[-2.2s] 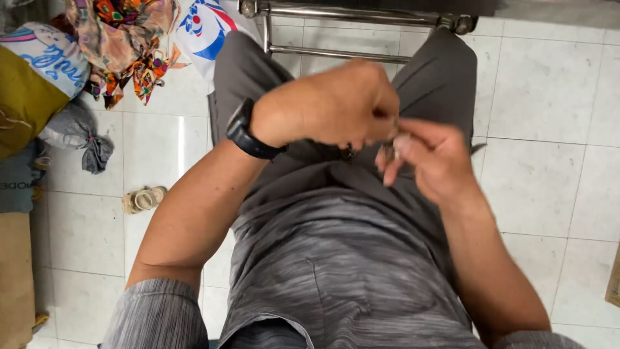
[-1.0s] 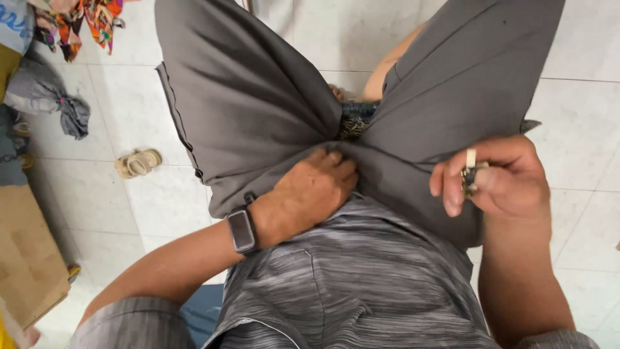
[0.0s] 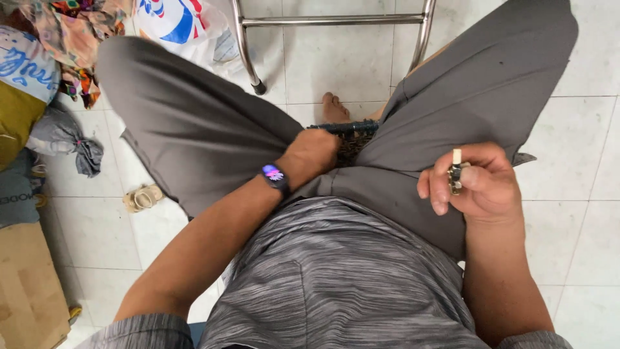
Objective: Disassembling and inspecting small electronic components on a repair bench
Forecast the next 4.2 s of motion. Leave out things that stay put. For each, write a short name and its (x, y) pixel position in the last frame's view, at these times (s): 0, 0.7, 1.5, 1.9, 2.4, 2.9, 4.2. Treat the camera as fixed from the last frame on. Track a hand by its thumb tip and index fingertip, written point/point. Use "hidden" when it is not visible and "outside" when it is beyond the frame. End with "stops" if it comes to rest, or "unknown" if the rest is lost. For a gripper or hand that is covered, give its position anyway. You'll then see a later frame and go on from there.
brass switch plate with white lever: (455, 174) (468, 197) (528, 85) (569, 77) outside outside (454, 110)
left hand: (328, 155)/(326, 156) outside (313, 160)/(304, 131) (303, 155)/(309, 151) (361, 260)/(342, 259) (359, 348)/(364, 263) (349, 169)/(361, 171)
right hand: (464, 173)/(438, 171) (477, 199)/(458, 186) (539, 86)/(540, 75) (526, 70)/(503, 81) outside/(619, 73) outside (461, 106)/(452, 110)

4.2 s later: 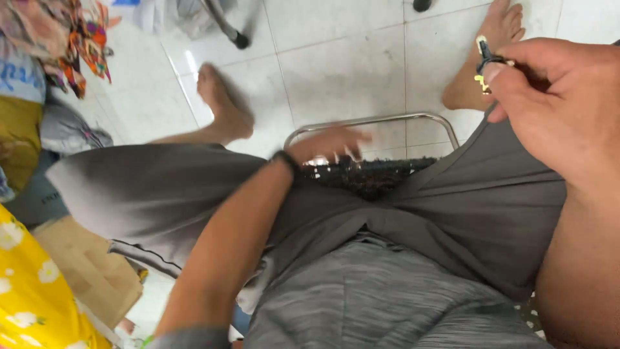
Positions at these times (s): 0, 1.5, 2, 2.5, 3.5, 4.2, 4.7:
brass switch plate with white lever: (485, 72) (490, 21) (509, 81) (534, 159) hidden hidden hidden
small black plastic lever: (487, 58) (499, 1) hidden hidden hidden hidden hidden
left hand: (352, 143)/(369, 140) (372, 157)/(392, 141) (352, 97)/(362, 92) unknown
right hand: (498, 65)/(482, 72) (502, 14)/(492, 14) outside (552, 165)/(522, 148) unknown

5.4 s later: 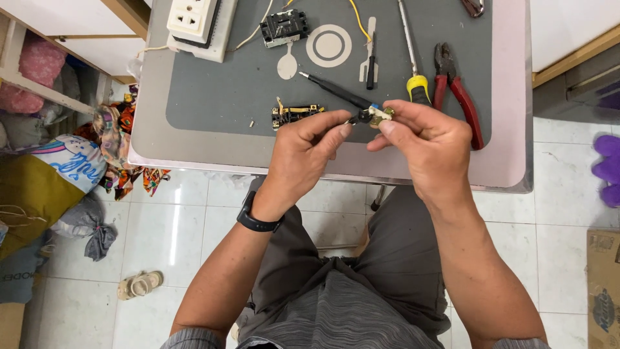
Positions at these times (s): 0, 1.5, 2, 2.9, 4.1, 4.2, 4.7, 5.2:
small black plastic lever: (362, 116) (362, 111) (360, 122) (357, 121) (354, 109) (353, 109) (341, 102) (346, 124)
left hand: (346, 126)/(349, 115) (346, 101)/(352, 88) (356, 105)/(363, 97) (352, 108)/(362, 101) (337, 109)/(343, 97) (337, 109)/(343, 98) (320, 104)/(327, 93) (339, 121)/(348, 113)
right hand: (387, 126)/(388, 103) (386, 121)/(390, 94) (384, 125)/(379, 108) (379, 114)/(376, 104) (379, 112)/(381, 99) (378, 114)/(380, 101) (385, 113)/(386, 101) (400, 115)/(400, 102)

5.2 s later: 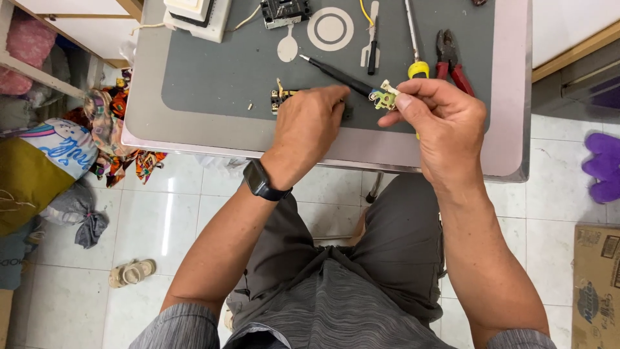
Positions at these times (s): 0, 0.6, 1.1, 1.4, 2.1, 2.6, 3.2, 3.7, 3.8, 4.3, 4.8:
brass switch plate with white lever: (386, 98) (382, 103) (376, 106) (375, 108) (373, 110) (370, 115) (369, 123) (368, 124) (367, 126) (369, 131) (371, 133)
left hand: (339, 105)/(348, 98) (366, 106)/(378, 94) (364, 106)/(372, 95) (362, 105)/(371, 98) (365, 117)/(368, 95) (357, 120)/(365, 98) (358, 131)/(373, 100) (358, 132)/(366, 100) (355, 133)/(364, 105) (356, 142)/(367, 115) (361, 143)/(364, 125)
right hand: (402, 99)/(402, 86) (395, 103)/(396, 89) (389, 106)/(391, 93) (387, 108)/(388, 96) (385, 112)/(387, 99) (384, 114)/(385, 102) (382, 120)/(382, 108) (380, 122)/(380, 110) (379, 124)/(380, 113) (384, 130)/(386, 118) (384, 131)/(386, 118)

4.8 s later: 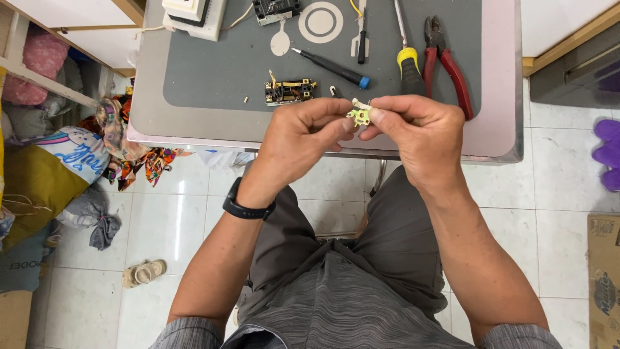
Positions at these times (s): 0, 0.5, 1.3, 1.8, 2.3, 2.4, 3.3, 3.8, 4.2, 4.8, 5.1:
small black plastic lever: (335, 92) (335, 92) (335, 92) (335, 92) (335, 92) (335, 92) (335, 92) (335, 92) (335, 92) (335, 92) (344, 102)
tiny wire spring: hidden hidden hidden hidden hidden hidden hidden hidden hidden (376, 165) (392, 167)
left hand: (350, 125)/(353, 108) (342, 117)/(351, 114) (345, 116)/(354, 117) (353, 121)/(361, 113) (362, 129)/(362, 110) (361, 128)/(362, 111) (358, 131)/(356, 122) (353, 122)/(357, 119) (317, 119)/(322, 118) (320, 93)/(337, 97) (325, 90)/(324, 102)
right hand: (371, 112)/(373, 99) (367, 120)/(367, 110) (368, 125)/(365, 106) (374, 123)/(378, 98) (373, 122)/(375, 91) (374, 123)/(376, 92) (376, 125)/(373, 106) (373, 118)/(372, 107) (373, 106)/(366, 89) (384, 168)/(377, 172) (399, 171)/(393, 170)

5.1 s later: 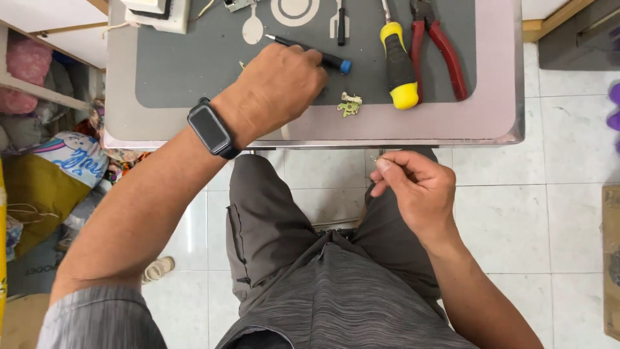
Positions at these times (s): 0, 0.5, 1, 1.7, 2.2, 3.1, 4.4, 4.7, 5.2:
small black plastic lever: (320, 95) (333, 107) (338, 103) (327, 105) (328, 105) (332, 116) (337, 127) stops
tiny wire spring: (375, 159) (385, 146) (381, 138) (346, 100) (343, 104) hidden hidden hidden hidden
left hand: (301, 79)/(301, 92) (325, 116)/(329, 105) (328, 110)/(337, 94) (310, 114)/(330, 105) (308, 113)/(326, 103) (315, 121)/(333, 104) (330, 133)/(341, 124) (331, 131)/(340, 122) (330, 128)/(339, 115)
right hand: (383, 162)/(377, 162) (394, 147)/(388, 149) (390, 141)/(383, 146) (358, 99)/(350, 105) (353, 105)/(347, 112) (350, 117)/(343, 121) (344, 124)/(345, 126) (348, 118)/(344, 120) (350, 120)/(346, 116)

